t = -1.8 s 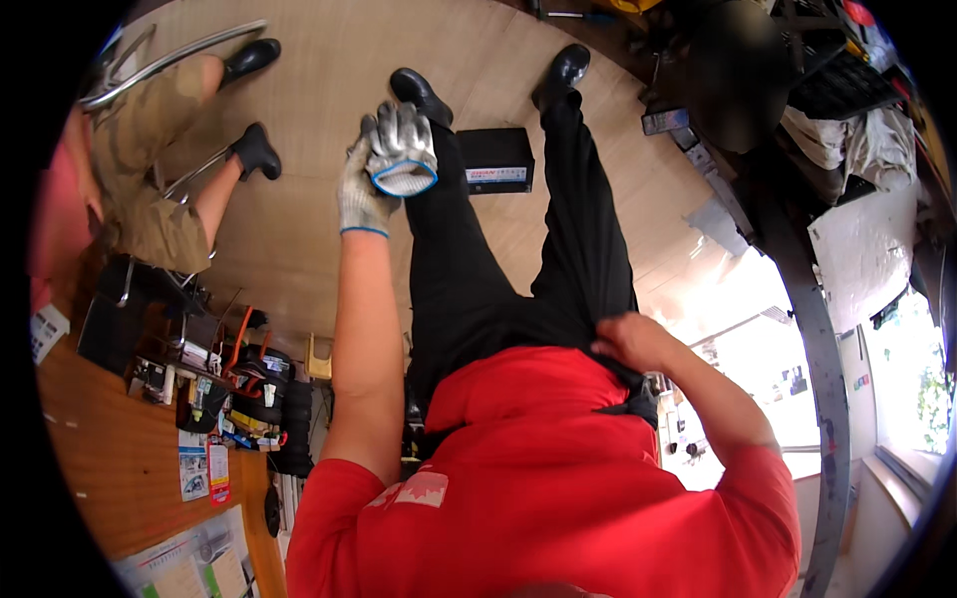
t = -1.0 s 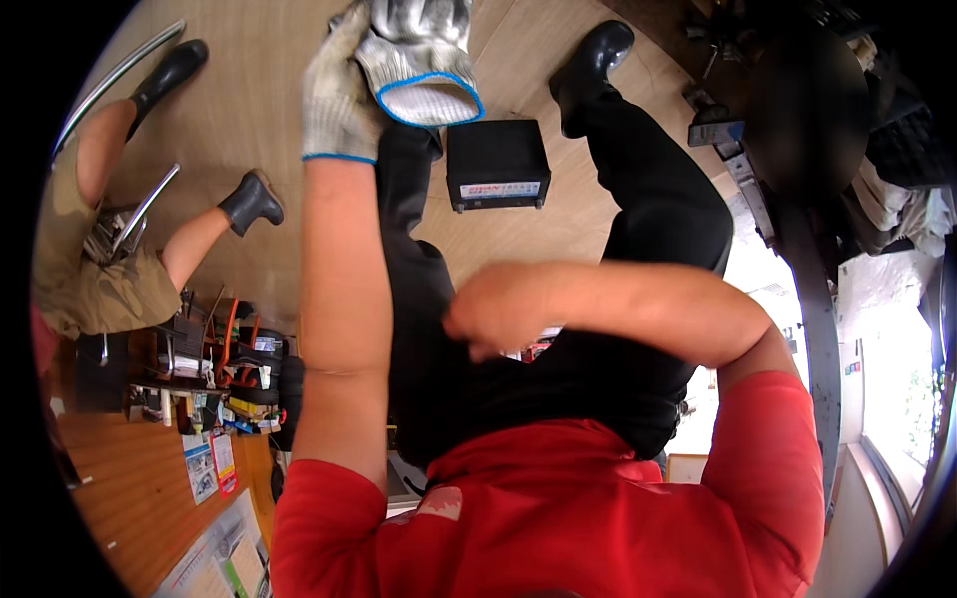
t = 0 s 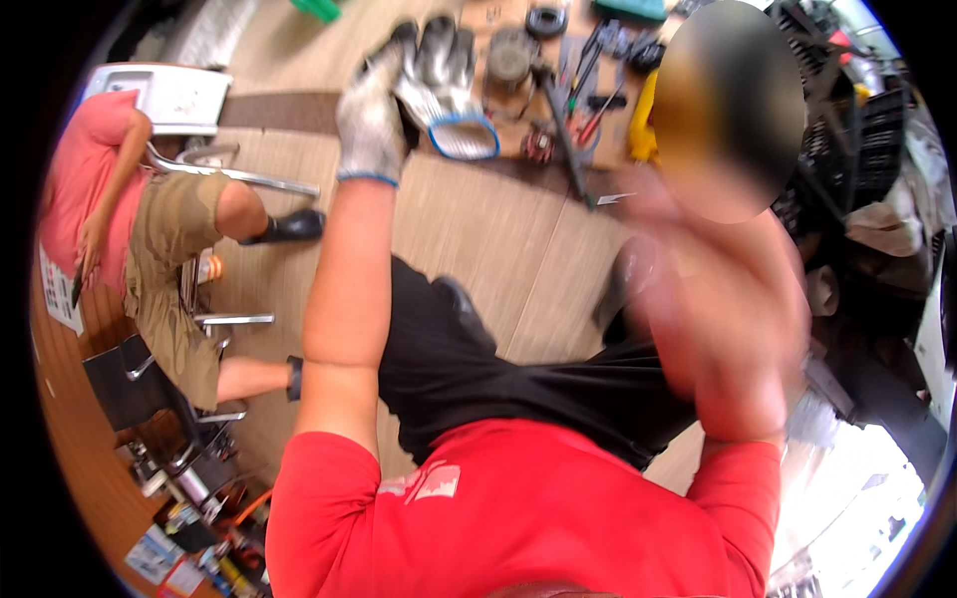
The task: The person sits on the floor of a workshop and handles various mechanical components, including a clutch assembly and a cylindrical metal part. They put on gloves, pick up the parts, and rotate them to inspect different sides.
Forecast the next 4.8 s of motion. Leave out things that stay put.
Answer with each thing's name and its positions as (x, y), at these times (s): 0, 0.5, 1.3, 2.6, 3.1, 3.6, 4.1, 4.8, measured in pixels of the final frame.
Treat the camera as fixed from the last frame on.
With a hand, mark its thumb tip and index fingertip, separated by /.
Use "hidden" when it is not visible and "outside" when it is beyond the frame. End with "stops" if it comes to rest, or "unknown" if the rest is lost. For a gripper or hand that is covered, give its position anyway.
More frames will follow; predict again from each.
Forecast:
left hand: (390, 53)/(402, 39) (317, 99)/(324, 64) (389, 81)/(392, 76) (535, 217)/(529, 199) (527, 213)/(529, 196) (517, 191)/(518, 182) (522, 205)/(516, 198) (515, 185)/(518, 178)
right hand: (655, 200)/(636, 162) (478, 231)/(429, 201) (557, 77)/(540, 47) (487, 93)/(448, 100) (463, 114)/(436, 118) (489, 10)/(411, 40) (473, 37)/(417, 39) outside

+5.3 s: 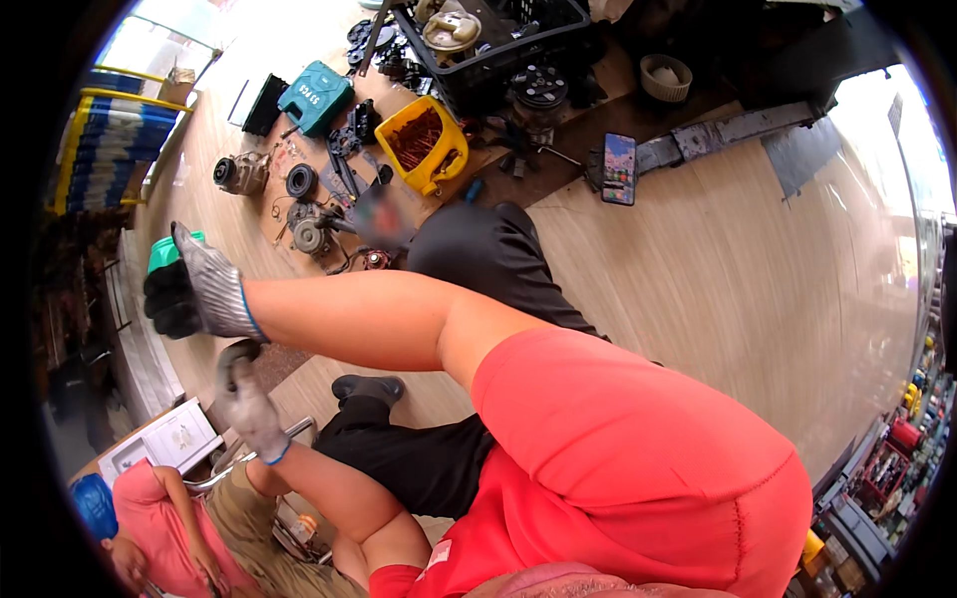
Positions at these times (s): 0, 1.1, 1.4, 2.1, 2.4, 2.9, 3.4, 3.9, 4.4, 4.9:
left hand: (235, 357)/(245, 347) (285, 350)/(283, 322) (231, 329)/(239, 301) (250, 309)/(274, 305) (281, 309)/(306, 304) (240, 298)/(248, 276) (258, 303)/(257, 289) (316, 308)/(310, 296) (298, 316)/(296, 294) (241, 307)/(273, 281)
right hand: (180, 221)/(161, 286) (119, 267)/(96, 341) (135, 316)/(142, 299) (215, 281)/(204, 228) (225, 285)/(213, 216) (205, 194)/(148, 248) (184, 185)/(107, 254) (180, 256)/(129, 340) (188, 238)/(174, 321) (191, 194)/(168, 260)

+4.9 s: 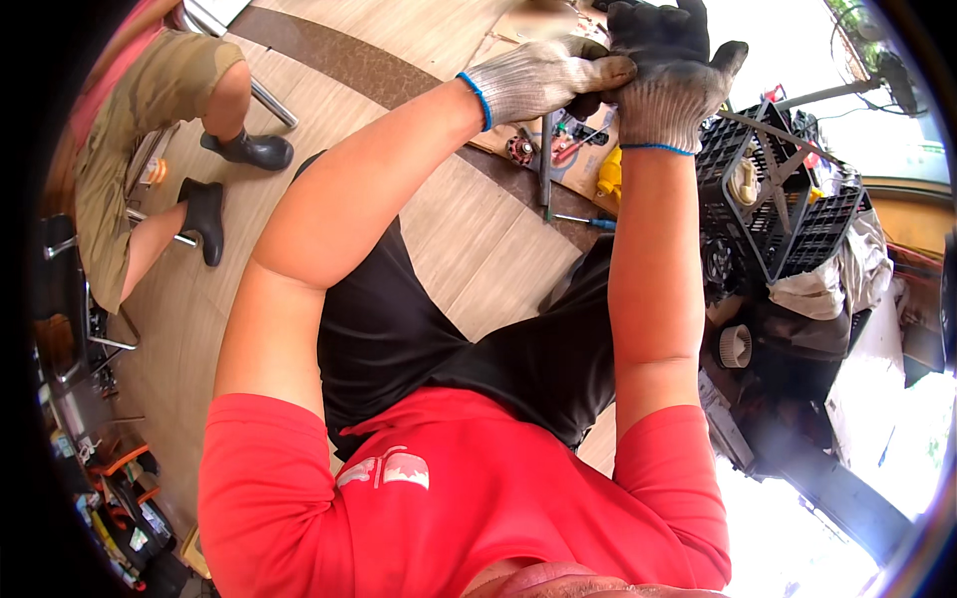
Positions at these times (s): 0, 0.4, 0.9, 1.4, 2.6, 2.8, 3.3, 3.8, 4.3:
round motor stator with red copper windings: (520, 148) (520, 148) (520, 148) (520, 148) (520, 148) (520, 148) (516, 151) (501, 136) (536, 20)
left hand: (639, 68)/(615, 87) (629, 150)/(593, 138) (616, 115)/(587, 100) (618, 102)/(576, 95) outside (513, 11)/outside (522, 30)/(497, 17) (497, 33)/(481, 8) outside/(543, 0)
right hand: (749, 47)/outside (713, 19)/outside (574, 32)/(616, 9) (597, 24)/(617, 8) (549, 162)/(559, 166) (527, 150)/(544, 156) (521, 147)/(533, 157) (507, 126)/(516, 145) (551, 47)/(545, 55)

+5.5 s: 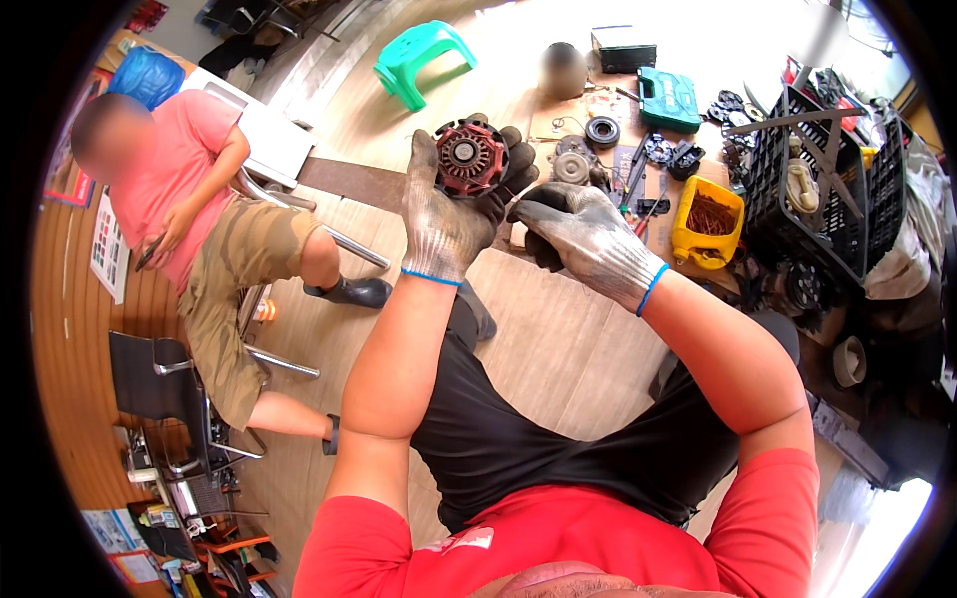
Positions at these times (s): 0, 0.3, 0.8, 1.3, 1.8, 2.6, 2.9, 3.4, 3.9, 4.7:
round motor stator with red copper windings: (468, 157) (459, 154) (443, 142) (478, 148) (481, 142) (395, 113) (443, 108) (458, 115) (521, 150) (472, 148)
left hand: (406, 137)/(484, 123) (396, 146)/(482, 126) (378, 147)/(468, 117) (428, 138)/(469, 121) (445, 126)/(475, 122) (368, 99)/(408, 92) (411, 89)/(442, 107) (431, 93)/(470, 95) (481, 117)/(546, 117) (449, 131)/(478, 133)
right hand: (521, 209)/(515, 224) (529, 216)/(526, 214) (526, 231)/(519, 235) (540, 204)/(535, 186) (526, 214)/(523, 204) (847, 352)/(848, 335) (848, 515)/(852, 513) unknown

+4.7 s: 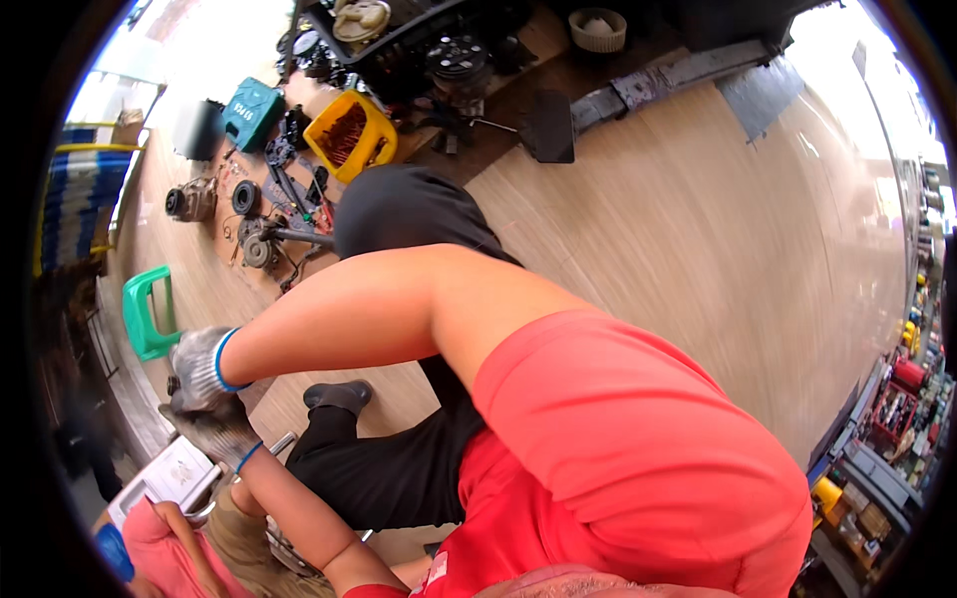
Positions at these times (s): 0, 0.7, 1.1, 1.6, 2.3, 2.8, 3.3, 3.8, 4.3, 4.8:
round motor stator with red copper windings: (178, 389) (188, 373) (195, 362) (193, 376) (188, 387) (199, 394) (186, 408) (195, 373) (197, 356) (174, 370)
left hand: (162, 405)/(172, 373) (161, 403)/(165, 373) (170, 394)/(171, 357) (173, 408)/(171, 370) (166, 406)/(163, 378) (167, 401)/(174, 364) (166, 434)/(167, 389) (175, 399)/(180, 365) (170, 380)/(176, 348) (159, 402)/(159, 359)
right hand: (178, 402)/(195, 377) (184, 392)/(193, 384) (229, 398)/(214, 364) (224, 384)/(230, 369) (207, 386)/(219, 367) (201, 324)/(205, 309) (258, 369)/(261, 358) (236, 376)/(198, 339) (237, 374)/(240, 361) (282, 363)/(279, 363)

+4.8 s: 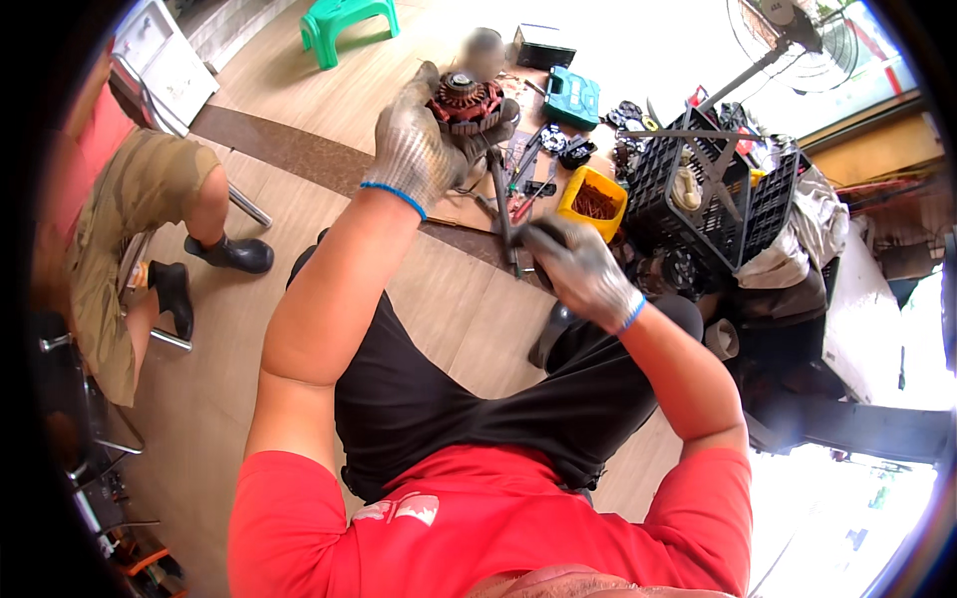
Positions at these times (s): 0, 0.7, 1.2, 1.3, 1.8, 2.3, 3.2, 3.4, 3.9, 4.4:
round motor stator with red copper windings: (465, 102) (454, 109) (445, 119) (447, 119) (447, 123) (405, 102) (460, 131) (460, 131) (486, 140) (420, 98)
left hand: (417, 71)/(472, 80) (407, 73)/(460, 83) (394, 94)/(455, 98) (396, 91)/(454, 94) (406, 82)/(455, 87) (357, 77)/(415, 79) (420, 96)/(472, 106) (428, 88)/(465, 103) (474, 114)/(473, 113) (397, 69)/(414, 81)
right hand: (535, 252)/(526, 247) (536, 169)/(515, 144) (471, 170)/(470, 159) (473, 174)/(473, 166) (540, 144)/(535, 136) (511, 204)/(507, 207) (473, 178)/(478, 171) (484, 182)/(478, 171) (491, 178)/(489, 173) (466, 203)/(472, 203)

